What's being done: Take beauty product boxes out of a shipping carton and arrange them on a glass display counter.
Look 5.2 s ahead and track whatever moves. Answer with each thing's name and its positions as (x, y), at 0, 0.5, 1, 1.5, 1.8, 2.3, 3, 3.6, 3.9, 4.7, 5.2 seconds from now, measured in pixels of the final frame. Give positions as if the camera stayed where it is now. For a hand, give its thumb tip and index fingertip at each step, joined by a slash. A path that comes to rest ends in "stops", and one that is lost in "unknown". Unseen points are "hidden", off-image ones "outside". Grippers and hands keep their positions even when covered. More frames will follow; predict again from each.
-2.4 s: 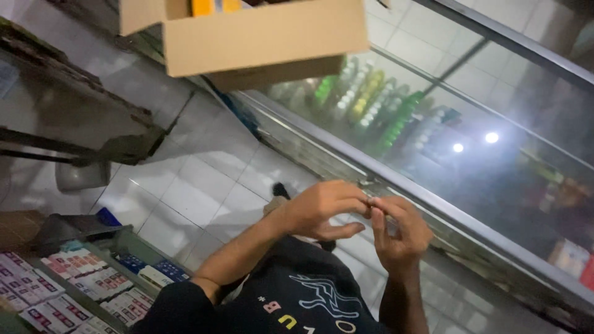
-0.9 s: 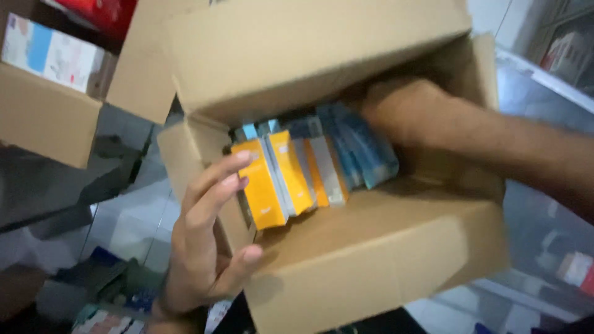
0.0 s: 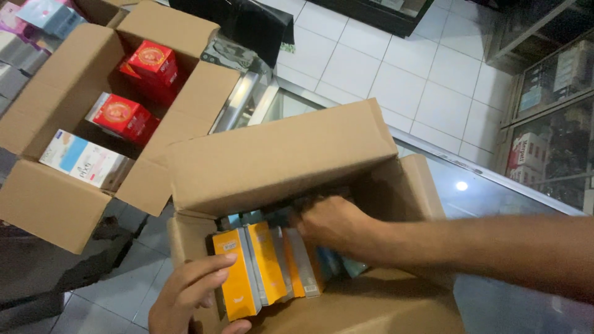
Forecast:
light blue Wardah box: hidden (334, 292) outside outside outside outside outside outside outside outside outside
left hand: (250, 316)/(225, 271) (261, 327)/(245, 283) outside/(258, 327) outside outside outside outside outside outside outside outside/(530, 330)
right hand: (317, 221)/(308, 223) outside unknown

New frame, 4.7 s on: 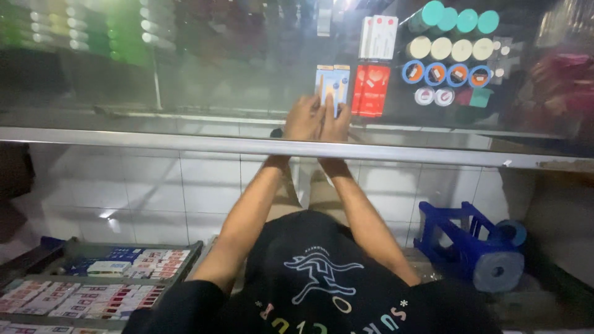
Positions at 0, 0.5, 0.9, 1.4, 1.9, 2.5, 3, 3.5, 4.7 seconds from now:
light blue Wardah box: (332, 91) (341, 84) (338, 79) (337, 75) (336, 57) (334, 56) (334, 55) (337, 52) (322, 63)
left hand: (326, 105)/(321, 98) (326, 95)/(314, 81) (335, 91)/(321, 87) (335, 85)/(322, 78) (334, 70)/(320, 58) (332, 71)/(319, 60) (329, 69)/(318, 61) (331, 67)/(323, 64) (294, 141)/(293, 130)
right hand: (322, 119)/(332, 99) (325, 103)/(343, 86) (325, 113)/(342, 86) (327, 110)/(340, 83) (329, 93)/(334, 69) (331, 92)/(336, 69) (329, 92)/(332, 71) (332, 90)/(332, 69) (284, 148)/(286, 143)

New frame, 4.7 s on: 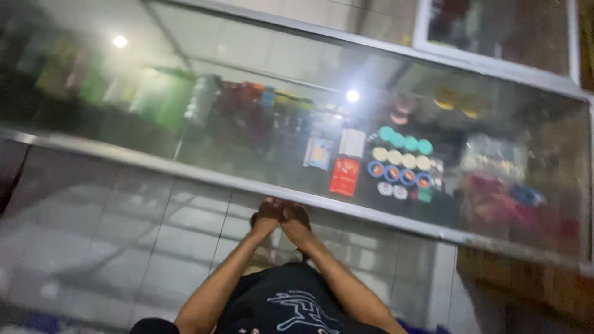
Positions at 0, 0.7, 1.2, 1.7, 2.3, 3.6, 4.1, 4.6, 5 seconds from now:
left hand: (285, 207)/(286, 198) (145, 267)/(145, 253) outside outside outside outside outside outside outside
right hand: (276, 206)/(278, 204) (170, 245)/(171, 234) outside outside outside outside outside outside outside

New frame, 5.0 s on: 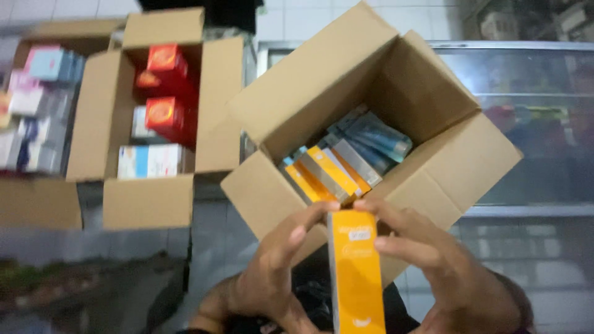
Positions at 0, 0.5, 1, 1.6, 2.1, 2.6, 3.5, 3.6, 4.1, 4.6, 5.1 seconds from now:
orange Wardah box: (356, 275) (445, 318) outside outside outside outside outside outside outside outside outside
left hand: outside/(300, 230) outside/(412, 248) outside/(578, 298) (580, 277)/(558, 241) (591, 207)/(568, 193) outside/(589, 139) outside/(574, 114) outside/(571, 115) (588, 126)/(573, 117) (583, 124)/(570, 113) (589, 123)/(584, 108)
right hand: outside/(377, 240) outside/(467, 283) outside outside (592, 214)/outside outside outside outside outside outside/(592, 99) (587, 103)/(589, 97)

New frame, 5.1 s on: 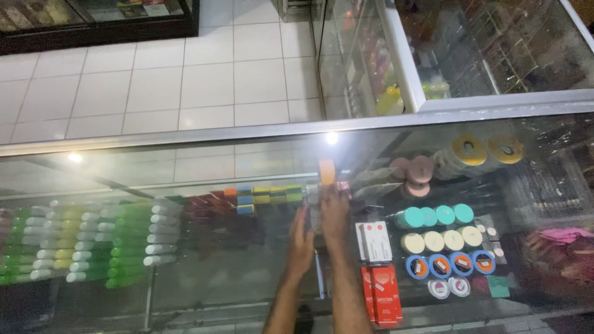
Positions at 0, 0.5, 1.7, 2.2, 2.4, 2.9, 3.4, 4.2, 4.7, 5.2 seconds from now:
orange Wardah box: (327, 176) (329, 176) (332, 173) (333, 191) stops
left hand: (310, 229)/(306, 207) (313, 226)/(310, 207) (294, 224)/(296, 205) (291, 317)/(298, 293) outside outside outside unknown
right hand: (323, 194)/(331, 184) (329, 195)/(332, 187) (322, 210)/(325, 204) outside/(295, 325) outside outside outside outside outside outside

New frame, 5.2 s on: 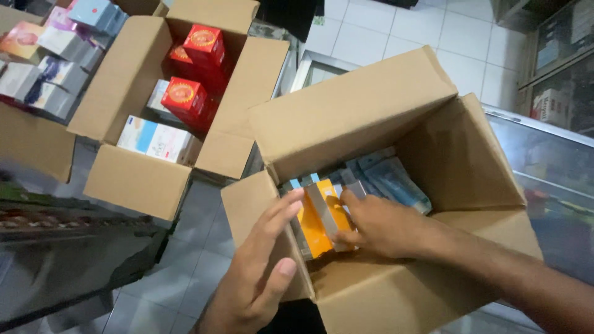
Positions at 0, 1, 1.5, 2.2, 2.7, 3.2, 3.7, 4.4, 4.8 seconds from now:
orange Wardah box: (331, 213) (394, 287) outside outside outside (586, 292) (572, 223) outside outside
left hand: (290, 260)/(301, 206) (364, 331)/(372, 258) outside/(412, 295) outside outside/(498, 317) (592, 307)/(565, 272) (575, 230)/(554, 219) outside outside
right hand: (333, 237)/(344, 210) (369, 328)/(408, 297) outside outside outside outside outside outside outside

